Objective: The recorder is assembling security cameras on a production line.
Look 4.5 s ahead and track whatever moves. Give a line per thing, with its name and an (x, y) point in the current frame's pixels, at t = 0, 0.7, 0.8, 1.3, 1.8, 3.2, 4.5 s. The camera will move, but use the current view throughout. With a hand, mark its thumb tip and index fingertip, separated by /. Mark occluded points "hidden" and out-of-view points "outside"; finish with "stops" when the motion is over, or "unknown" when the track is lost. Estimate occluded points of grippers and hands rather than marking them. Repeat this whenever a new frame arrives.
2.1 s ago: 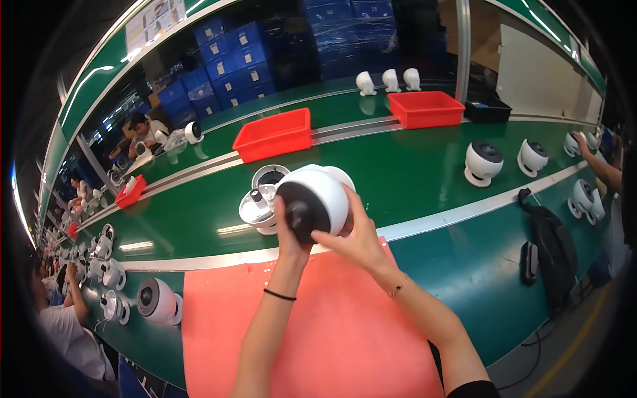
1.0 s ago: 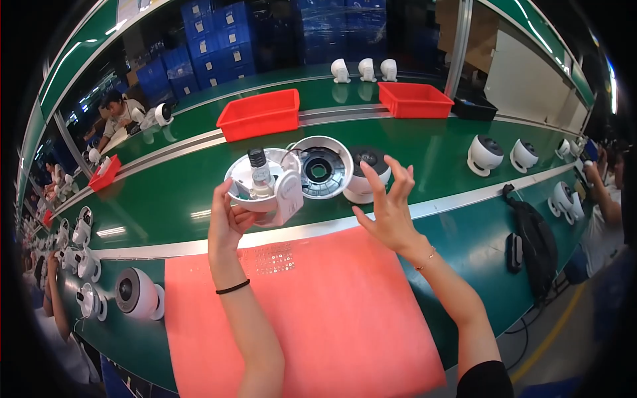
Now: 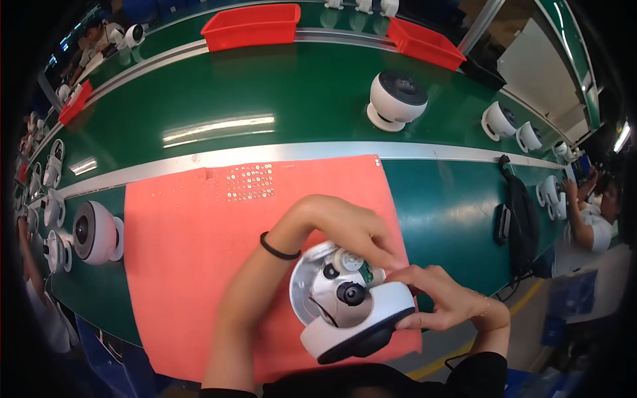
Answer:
white dome camera with black face: (338, 294) (340, 282) (342, 282) (342, 279) (345, 278) stops
left hand: (389, 266)/(379, 264) (328, 346)/(323, 322) (330, 347)/(326, 326) (339, 347)/(328, 331) (343, 352)/(329, 333) (338, 355)/(328, 338) (327, 306)/(285, 294)
right hand: (397, 331)/(384, 285) (389, 343)/(390, 316) (387, 346)/(391, 316) (383, 349)/(385, 299) (389, 344)/(383, 305) (389, 343)/(390, 300) (373, 255)/(392, 250)

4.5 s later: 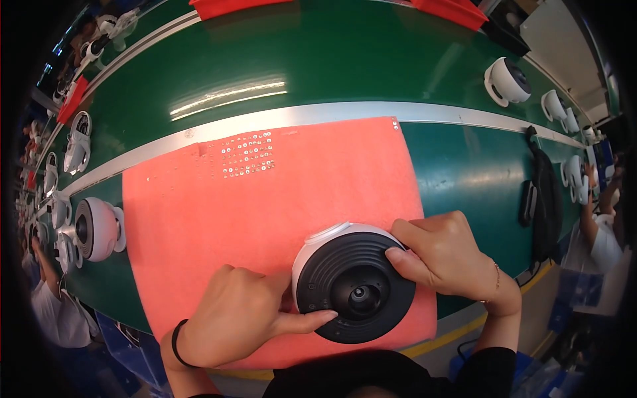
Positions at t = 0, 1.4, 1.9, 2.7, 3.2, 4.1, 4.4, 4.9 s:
white dome camera with black face: (353, 284) (330, 258) (185, 47) (294, 45) (359, 38) (419, 38) (413, 48) (428, 69)
white dome camera with black face: (78, 149) (78, 149) (78, 149) (78, 149) (78, 149) (78, 149) (78, 149) (122, 129)
left hand: (325, 318)/(277, 301) (321, 337)/(269, 206) (49, 115)/(134, 32) (202, 56)/(215, 56) (78, 267)/(80, 265) (88, 262)/(95, 247) (90, 264)/(97, 251) (130, 126)/(123, 142)
right hand: (384, 257)/(409, 247) (337, 323)/(373, 185) (178, 170)/outside (315, 42)/(314, 47) (357, 39)/(381, 66) (532, 45)/(549, 41) (409, 73)/(414, 44) (382, 111)/(397, 68)

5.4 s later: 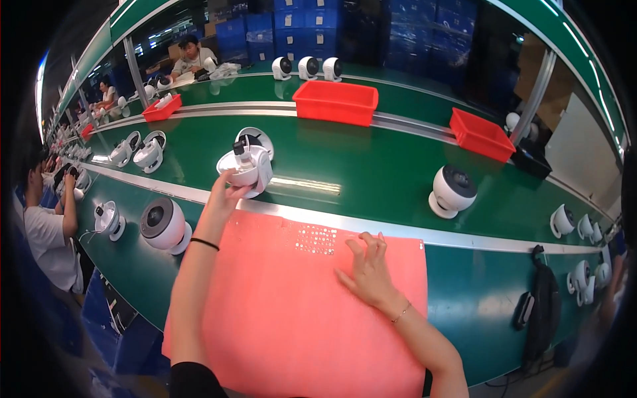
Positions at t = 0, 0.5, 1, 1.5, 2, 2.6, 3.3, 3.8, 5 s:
white dome camera with black face: (245, 167) (267, 225) (272, 303) (283, 343) (276, 333) (277, 335) (278, 336) (278, 336) (274, 330)
left hand: (232, 169)/(233, 169) (229, 211)/(250, 221) (286, 265)/(290, 280) (285, 283)/(290, 294) (229, 340)/(243, 326) (250, 348)/(244, 320) (256, 352)/(229, 333) (260, 351)/(229, 334) (257, 340)/(262, 321)
right hand: (339, 272)/(348, 241) (355, 256)/(345, 241) (355, 369)/(353, 364) (303, 353)/(306, 334) (295, 349)/(297, 329) (290, 343)/(298, 333) (293, 327)/(314, 324) (301, 327)/(319, 323) (281, 332)/(290, 306)

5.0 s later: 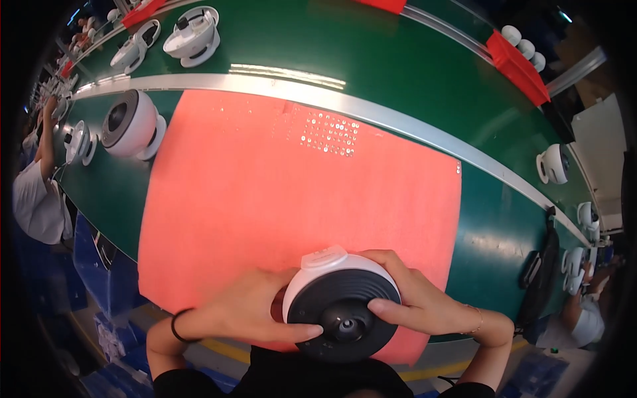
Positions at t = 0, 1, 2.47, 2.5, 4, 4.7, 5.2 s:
white dome camera with black face: (341, 306) (461, 18) (528, 104) stops
white dome camera with black face: (192, 40) (192, 40) (325, 110) (331, 117) (387, 317) stops
left hand: (323, 337)/(315, 286) outside (245, 28)/(311, 48) (255, 36)/(315, 55) (330, 336)/(340, 309) (348, 349)/(311, 321) (362, 353)/(311, 330)
right hand: (364, 318)/(361, 258) (431, 109)/(483, 31) (514, 190)/(525, 198) (515, 214)/(528, 222) (437, 338)/(440, 311) (429, 300)/(453, 287) (411, 362)/(420, 329)

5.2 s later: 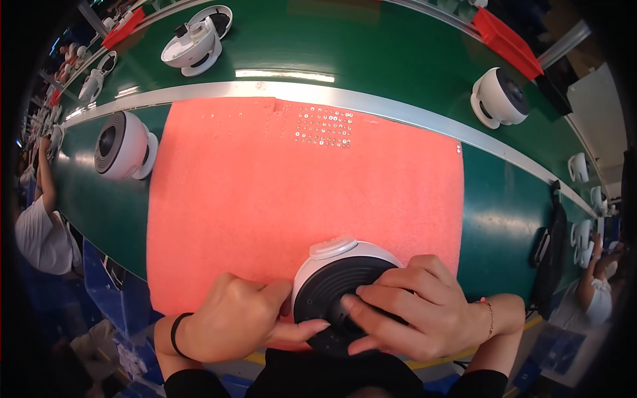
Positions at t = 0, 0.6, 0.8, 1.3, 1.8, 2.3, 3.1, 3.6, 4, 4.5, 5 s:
white dome camera with black face: (346, 296) (339, 293) (347, 289) (372, 293) (394, 296) (411, 287) (471, 243) (464, 235) (468, 222) (476, 205) (493, 212)
white dome camera with black face: (192, 47) (192, 47) (192, 47) (192, 47) (192, 47) (192, 47) (192, 47) (192, 47) (192, 47) (352, 25) (396, 82)
left hand: (319, 330)/(273, 308) (315, 328)/(266, 305) (316, 316)/(288, 277) (340, 349)/(330, 254) (359, 347)/(355, 263) (374, 340)/(377, 241) (434, 181)/(411, 195) (465, 261)/(430, 185) (473, 238)/(438, 174) (338, 34)/(326, 47) (359, 81)/(358, 84)
right hand: (359, 340)/(357, 306) (368, 338)/(349, 315) (369, 324)/(358, 265) (385, 355)/(398, 280) (402, 350)/(418, 268) (407, 344)/(444, 235) (484, 192)/(452, 194) (484, 254)/(475, 199) (483, 249)/(472, 197) (525, 202)/(479, 182) (530, 219)/(490, 198)

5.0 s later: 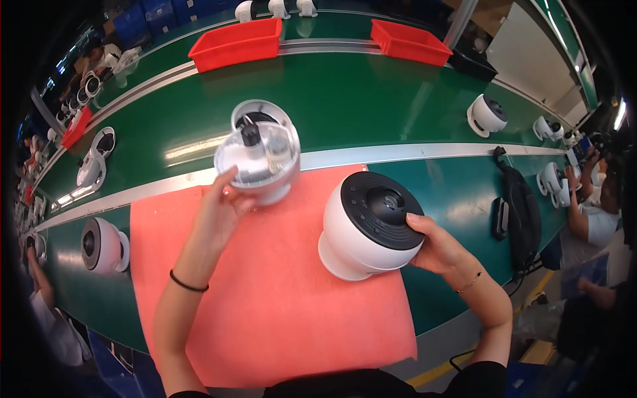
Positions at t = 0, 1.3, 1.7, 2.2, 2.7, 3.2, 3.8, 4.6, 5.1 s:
white dome camera with black face: (371, 224) (220, 239) (202, 226) (183, 219) (172, 222) (230, 218) (333, 246) (426, 226) (461, 213)
white dome camera with black face: (258, 159) (312, 205) (312, 205) (312, 205) (312, 205) (312, 205) (312, 205) (312, 205) (288, 191)
left hand: (234, 168)/(245, 165) (197, 231)/(213, 199) (169, 222)/(191, 182) (166, 239)/(174, 196) (156, 228)/(164, 198) (170, 237)/(190, 206) (318, 301)/(319, 226) (380, 307)/(325, 200) (262, 206)/(257, 190)
right hand: (405, 217)/(374, 212) (262, 282)/(244, 215) (240, 264)/(225, 198) (231, 254)/(223, 226) (221, 259)/(214, 229) (257, 264)/(251, 205) (359, 293)/(375, 210) (470, 185)/(439, 170) (469, 167)/(468, 157)

